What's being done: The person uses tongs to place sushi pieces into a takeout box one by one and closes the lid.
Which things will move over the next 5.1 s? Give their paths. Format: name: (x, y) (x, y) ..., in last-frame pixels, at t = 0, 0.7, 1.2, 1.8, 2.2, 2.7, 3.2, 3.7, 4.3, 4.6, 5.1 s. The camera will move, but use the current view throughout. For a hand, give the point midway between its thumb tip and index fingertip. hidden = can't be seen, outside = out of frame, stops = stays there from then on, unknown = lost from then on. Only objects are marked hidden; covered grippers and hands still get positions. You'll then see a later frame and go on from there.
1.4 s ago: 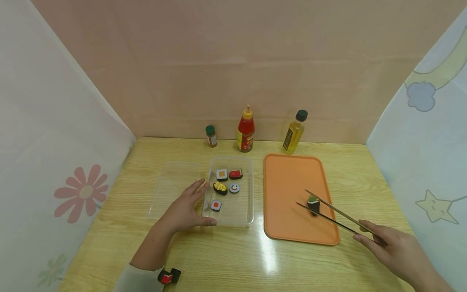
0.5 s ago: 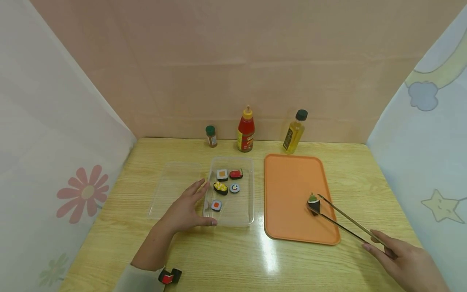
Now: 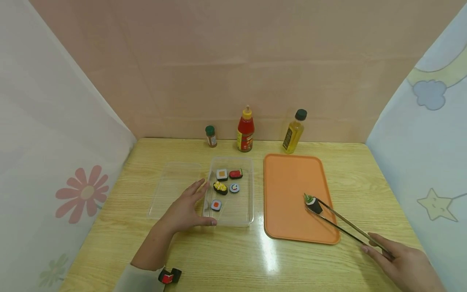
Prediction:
metal tongs: (352, 230) (350, 229) (344, 223) (336, 213) (332, 207) (321, 200) (303, 194) (293, 194) (279, 196) (274, 195) (270, 191)
cone-shaped sushi hand roll: (313, 204) (311, 204) (306, 201) (297, 192) (292, 190) (279, 186) (262, 185) (252, 188) (240, 197) (236, 199) (234, 200)
right hand: (372, 245) (372, 245) (367, 240) (360, 227) (357, 222) (345, 213) (327, 207) (314, 204) (296, 202) (290, 199) (284, 194)

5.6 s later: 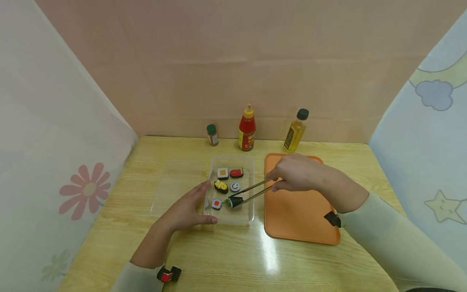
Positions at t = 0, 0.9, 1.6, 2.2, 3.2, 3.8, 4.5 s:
metal tongs: (260, 188) (258, 186) (266, 187) (277, 189) (301, 192) (322, 191) (342, 196)
right hand: (273, 190) (270, 188) (281, 190) (293, 192) (321, 200) (343, 204) (365, 210)

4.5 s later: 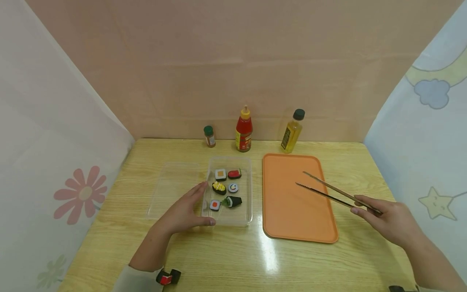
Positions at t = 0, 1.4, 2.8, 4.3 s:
metal tongs: (339, 195) (365, 198) (362, 201) (364, 206)
right hand: (362, 208) (389, 211) (381, 212) (329, 198)

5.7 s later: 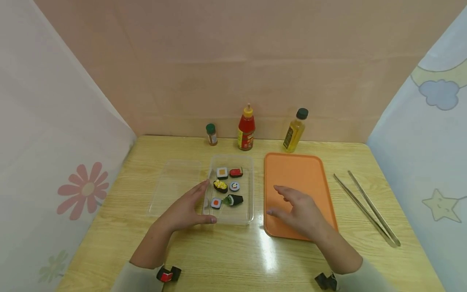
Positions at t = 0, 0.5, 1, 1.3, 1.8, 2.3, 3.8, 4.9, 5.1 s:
clear plastic lid: (175, 187) (175, 187) (175, 187) (175, 187) (175, 187) (175, 187) (177, 188) (172, 182) (176, 174)
left hand: (214, 201) (214, 202) (207, 201) (197, 202) (177, 197) (164, 199) (158, 206) (152, 199) (154, 194)
right hand: (276, 202) (260, 203) (239, 204) (220, 212) (195, 218) (180, 219) (179, 212) (179, 204) (185, 198)

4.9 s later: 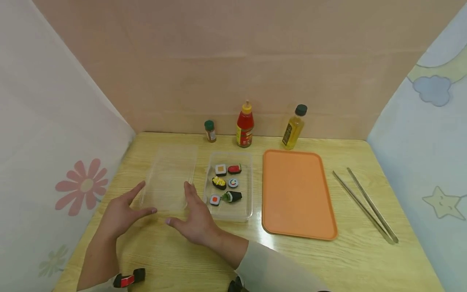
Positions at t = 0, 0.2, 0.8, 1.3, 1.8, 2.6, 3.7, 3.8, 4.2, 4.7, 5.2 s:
clear plastic lid: (170, 178) (174, 171) (191, 164) (208, 163) (213, 171) (223, 167) (228, 165) (228, 167) (227, 180) stops
left hand: (150, 196) (152, 191) (168, 184) (181, 176) (183, 172) (199, 174) (205, 168) (206, 169) (208, 177) (208, 182) (209, 184)
right hand: (177, 201) (183, 195) (210, 188) (228, 186) (242, 180) (260, 170) (255, 161) (254, 164) (251, 172) (251, 176) (251, 178)

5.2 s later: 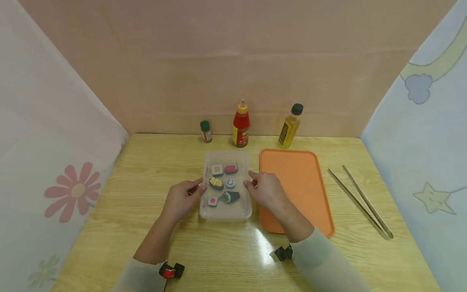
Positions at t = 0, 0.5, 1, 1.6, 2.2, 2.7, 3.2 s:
left hand: (206, 185) (207, 185) (209, 190) (210, 191) (204, 166) (211, 157) (213, 157)
right hand: (249, 178) (249, 179) (248, 189) (248, 191) (253, 164) (249, 153) (249, 152)

